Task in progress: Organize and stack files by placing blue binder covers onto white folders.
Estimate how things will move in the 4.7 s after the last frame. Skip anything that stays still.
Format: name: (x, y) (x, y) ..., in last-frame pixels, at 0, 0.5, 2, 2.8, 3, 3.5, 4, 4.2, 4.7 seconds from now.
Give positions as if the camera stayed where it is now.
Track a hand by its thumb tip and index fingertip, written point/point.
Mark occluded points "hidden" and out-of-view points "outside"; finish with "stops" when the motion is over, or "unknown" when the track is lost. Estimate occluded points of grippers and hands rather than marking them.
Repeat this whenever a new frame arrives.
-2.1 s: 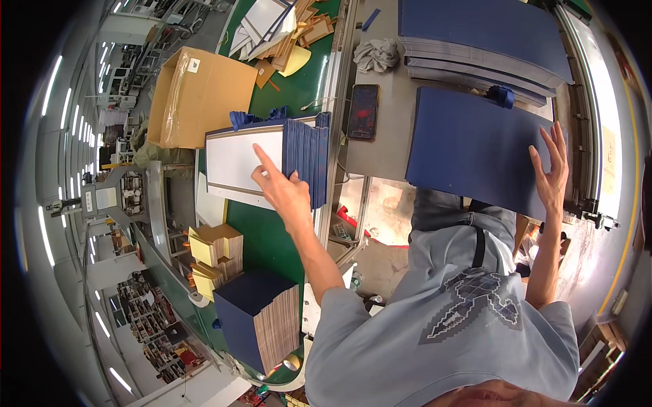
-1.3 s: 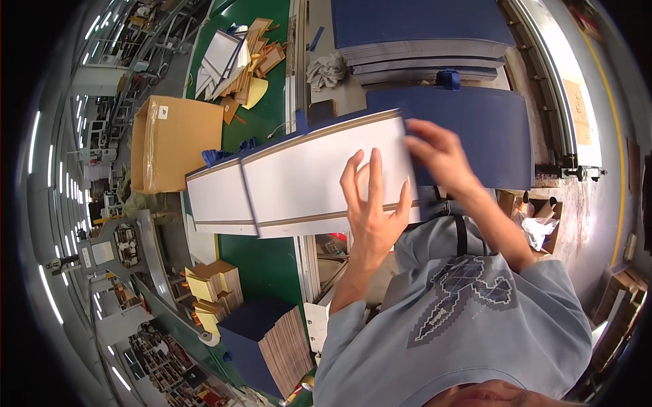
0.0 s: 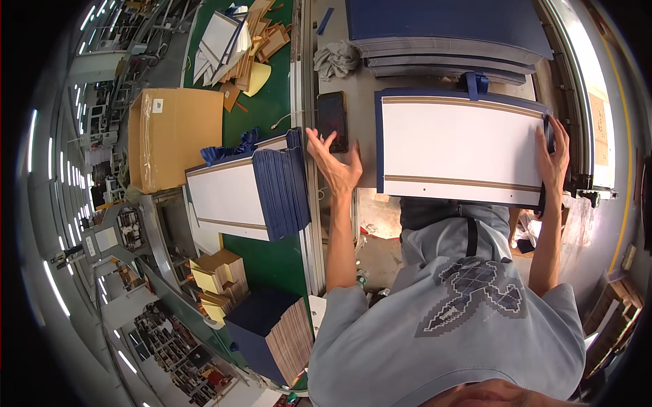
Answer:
navy blue cover sheet: (446, 18) (446, 18) (453, 10) (630, 125) (628, 144) (602, 124) (582, 110) (598, 123) (616, 162)
left hand: (357, 142)/(306, 128) (357, 137)/(313, 116) (359, 135)/(316, 111) (530, 106)/(517, 49) (571, 115)/(557, 79) (551, 105)/(534, 86) (573, 99)/(555, 60) (590, 95)/(579, 62) unknown
right hand: (541, 129)/(551, 116) (557, 83)/(561, 72) (534, 22)/(546, 24) unknown

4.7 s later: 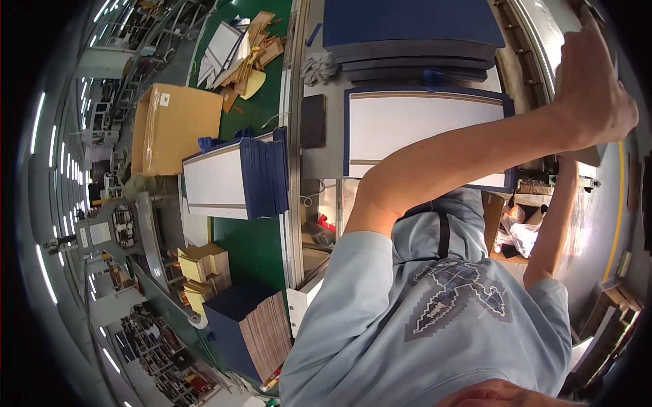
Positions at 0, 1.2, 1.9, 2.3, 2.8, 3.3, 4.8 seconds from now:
navy blue cover sheet: (578, 127) (429, 139) (428, 139) (426, 134) (422, 132) (379, 94) (379, 94)
crumpled grey rag: (319, 69) (319, 69) (319, 69) (319, 69) (319, 69) (319, 69) (332, 62)
left hand: (589, 99)/(557, 23) (349, 146)/(346, 128) (355, 146)/(352, 126) (359, 146)/(358, 125) (366, 142)/(333, 125) (336, 108)/(314, 88) (255, 149)/(227, 133)
right hand: (557, 112)/(553, 103) (497, 147)/(504, 125) (500, 150)/(507, 127) (504, 147)/(510, 126) (514, 137)/(520, 122) (507, 119)/(511, 102) (335, 76)/(331, 73)

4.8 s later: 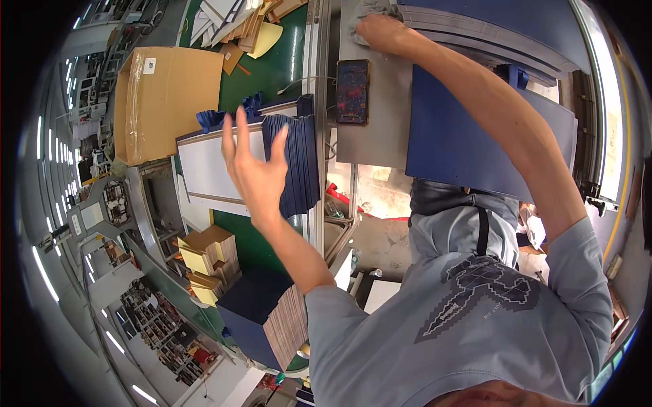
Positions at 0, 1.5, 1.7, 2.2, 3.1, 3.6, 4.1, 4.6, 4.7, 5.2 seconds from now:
white board with blue edges and ribbon: (216, 170) (503, 155) (505, 159) (504, 148) (501, 143) (502, 140) (501, 142) (483, 161) (485, 160) (361, 155)
thick stack of blue-covered boards: (484, 140) (484, 140) (484, 140) (484, 140) (496, 138) (496, 136) (496, 138) (481, 159) (482, 153) (340, 143)
left hand: (282, 130)/(241, 109) (393, 118)/(367, 90) (455, 151)/(429, 101) (475, 158)/(459, 124) (444, 138)/(420, 120) (444, 113)/(418, 85) (438, 113)/(423, 97) (427, 120)/(409, 122) (436, 125)/(407, 136) (296, 224)/(252, 206)
right hand: (375, 38)/(369, 33) (570, 138)/(576, 137) (566, 141)/(573, 134) (567, 139)/(571, 133) (564, 172)/(566, 164) (574, 149)/(564, 141) (562, 163)/(561, 154) (543, 197)/(539, 194) (545, 191)/(544, 190) (475, 111)/(475, 68)

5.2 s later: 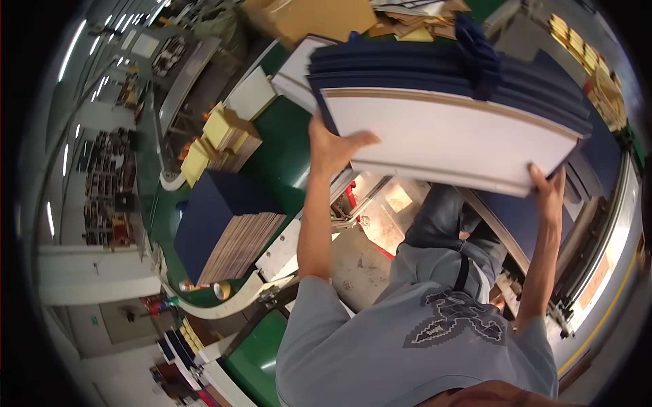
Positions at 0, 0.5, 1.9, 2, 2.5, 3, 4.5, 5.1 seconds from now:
white board with blue edges and ribbon: (446, 137) (351, 80) (187, 222) (185, 226) (199, 228) (200, 230) (176, 228) (507, 198)
thick stack of blue-covered boards: (448, 114) (344, 63) (192, 229) (191, 233) (203, 237) (207, 229) (227, 210) (227, 210)
left hand: (379, 136)/(352, 103) (294, 110)/(265, 96) (157, 249)/(166, 252) (158, 253)/(168, 257) (176, 294)/(180, 276) (184, 308)/(185, 295) (183, 270)/(177, 275) (440, 189)/(434, 162)
right hand: (528, 163)/(539, 146) (419, 35)/(424, 19) (183, 181)/(207, 166) (183, 188)/(206, 174) (201, 183)/(213, 183) (239, 237)/(229, 193) (199, 228)/(205, 220) (544, 256)/(551, 248)

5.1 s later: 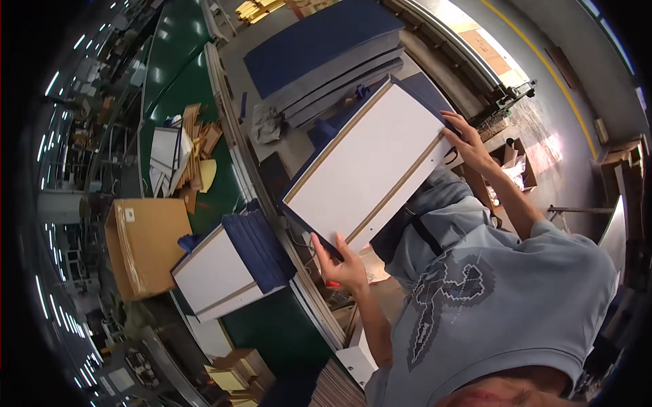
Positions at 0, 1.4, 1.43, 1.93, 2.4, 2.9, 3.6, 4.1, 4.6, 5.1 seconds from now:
white board with blue edges and ribbon: (367, 165) (389, 181) (386, 181) (384, 150) (384, 148) (385, 147) (394, 146) (401, 148) (404, 150) (407, 155)
stack of blue-covered boards with ribbons: (413, 97) (413, 97) (413, 97) (413, 97) (413, 97) (398, 148) (402, 131) (410, 138) (414, 141) (417, 146)
left hand: (336, 236)/(309, 234) (382, 211)/(335, 208) (382, 211)/(335, 208) (349, 164)/(305, 166) (349, 159)/(314, 173) (339, 153)/(318, 174) (341, 148)/(327, 155) (303, 204)/(271, 193) (290, 188)/(248, 197) (294, 186)/(250, 196)
right hand: (441, 128)/(436, 115) (295, 173)/(279, 165) (293, 171)/(278, 163) (437, 106)/(441, 103) (419, 92)/(433, 95) (418, 87)/(433, 89) (447, 77)/(442, 71) (468, 105)/(446, 82) stops

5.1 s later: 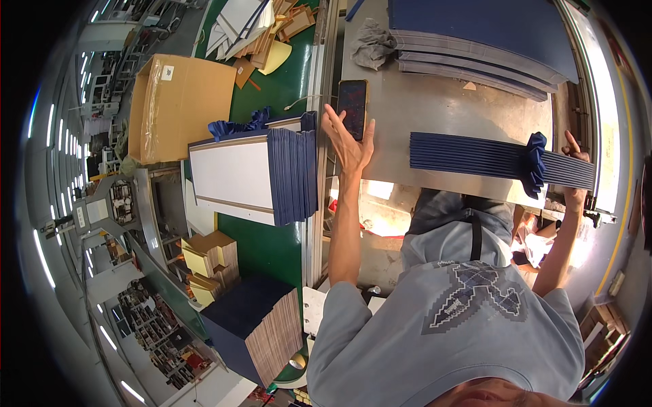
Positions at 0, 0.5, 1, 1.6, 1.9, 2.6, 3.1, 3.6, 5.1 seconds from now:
white board with blue edges and ribbon: (494, 173) (490, 177) (490, 178) (490, 178) (489, 177) (490, 174) (494, 165) (476, 173) (235, 345)
stack of blue-covered boards with ribbons: (498, 159) (496, 162) (496, 162) (497, 162) (495, 162) (495, 159) (500, 154) (471, 164) (239, 345)
left hand: (375, 122)/(323, 105) (375, 121)/(322, 104) (375, 121)/(322, 102) (374, 118)/(322, 99) (374, 118)/(322, 99) (372, 117)/(323, 99) (444, 181)/(411, 113) (421, 191)/(398, 178) (256, 386)/(254, 376)
right hand: (574, 191)/(571, 151) (565, 187)/(565, 156) (566, 191)/(567, 154) (567, 190)/(568, 154) (566, 189)/(565, 157) (565, 190)/(563, 150) (564, 180)/(560, 136) (545, 148)/(546, 129) (219, 332)/(219, 302)

